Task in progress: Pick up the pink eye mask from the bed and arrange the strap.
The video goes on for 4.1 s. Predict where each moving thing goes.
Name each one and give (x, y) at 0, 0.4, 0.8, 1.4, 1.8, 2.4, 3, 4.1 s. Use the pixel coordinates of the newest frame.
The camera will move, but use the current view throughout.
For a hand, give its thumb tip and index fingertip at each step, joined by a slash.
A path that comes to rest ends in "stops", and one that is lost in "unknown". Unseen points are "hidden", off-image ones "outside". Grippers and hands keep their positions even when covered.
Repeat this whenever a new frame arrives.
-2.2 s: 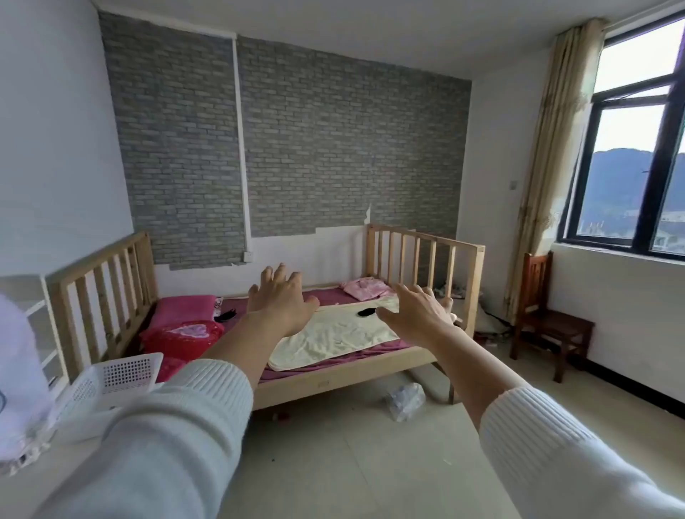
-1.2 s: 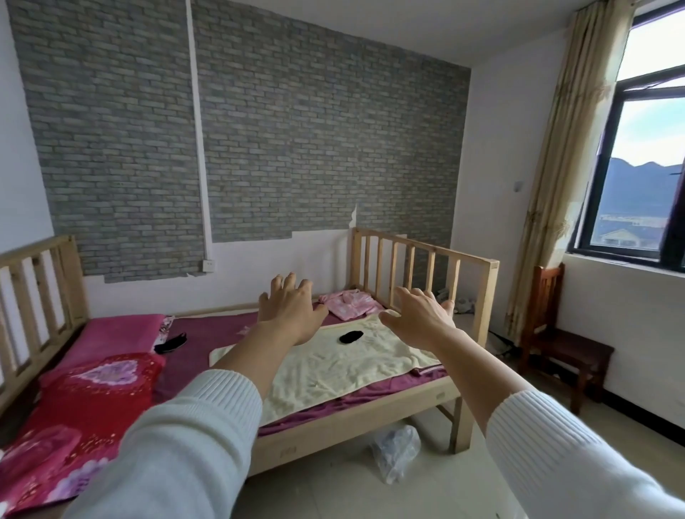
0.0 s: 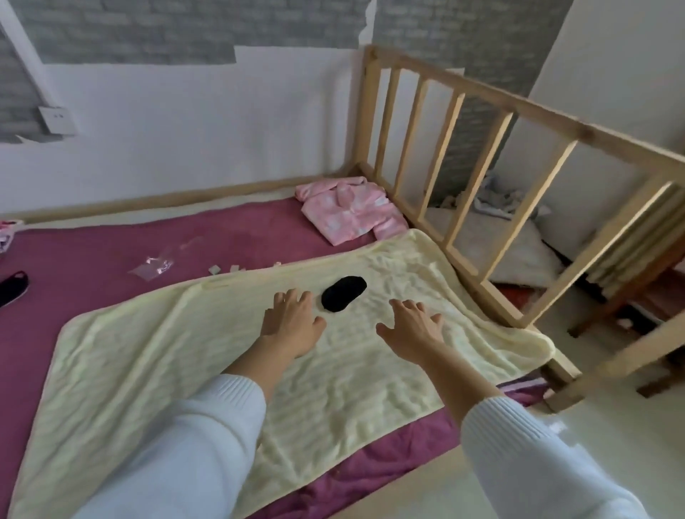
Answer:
pink eye mask with black backing: (342, 293) (342, 293) (344, 290) (341, 281) (348, 261) (351, 240) (342, 211) (385, 219)
left hand: (320, 313)/(310, 298) (330, 290)/(321, 287) (324, 297)/(322, 296) (328, 263)/(340, 274) (338, 242)/(339, 249) (345, 242)/(345, 239) (331, 211)/(331, 222) (363, 208)/(369, 205)
right hand: (376, 321)/(390, 302) (369, 292)/(376, 286) (356, 290)/(366, 293) (359, 276)/(354, 266) (363, 251)/(364, 241) (398, 207)/(398, 205) (419, 242)/(409, 232) (399, 211)/(399, 211)

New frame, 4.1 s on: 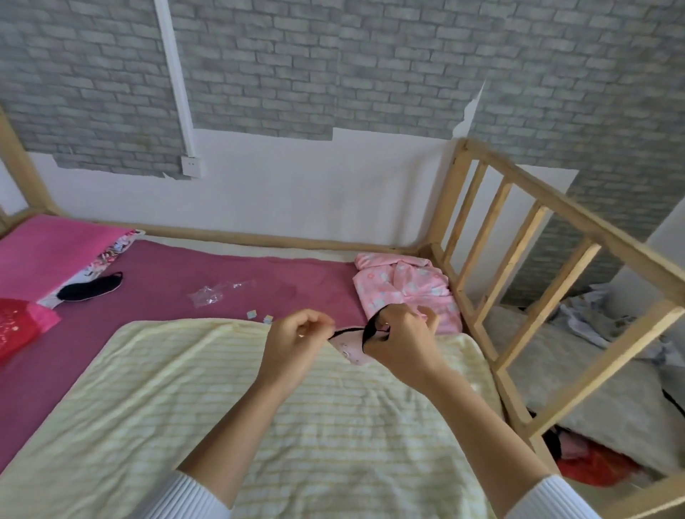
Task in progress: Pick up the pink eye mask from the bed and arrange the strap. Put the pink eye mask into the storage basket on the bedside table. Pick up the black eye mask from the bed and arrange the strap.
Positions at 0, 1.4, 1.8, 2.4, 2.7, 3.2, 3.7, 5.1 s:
purple eye mask with black backing: (90, 287) (90, 287) (90, 287) (90, 287) (90, 287) (90, 287) (90, 287) (32, 289)

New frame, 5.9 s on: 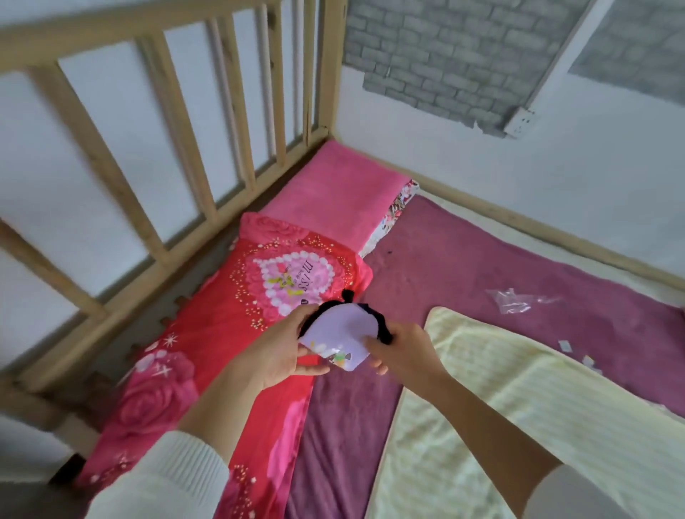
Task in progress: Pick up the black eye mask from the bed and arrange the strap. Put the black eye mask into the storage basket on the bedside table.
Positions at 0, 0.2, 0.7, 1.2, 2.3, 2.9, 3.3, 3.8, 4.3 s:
purple eye mask with black backing: (342, 334) (338, 399) outside outside hidden hidden hidden hidden outside
left hand: (322, 316)/(334, 314) (340, 393)/(342, 377) outside outside unknown
right hand: (369, 341)/(369, 350) (369, 388)/(372, 404) outside outside unknown

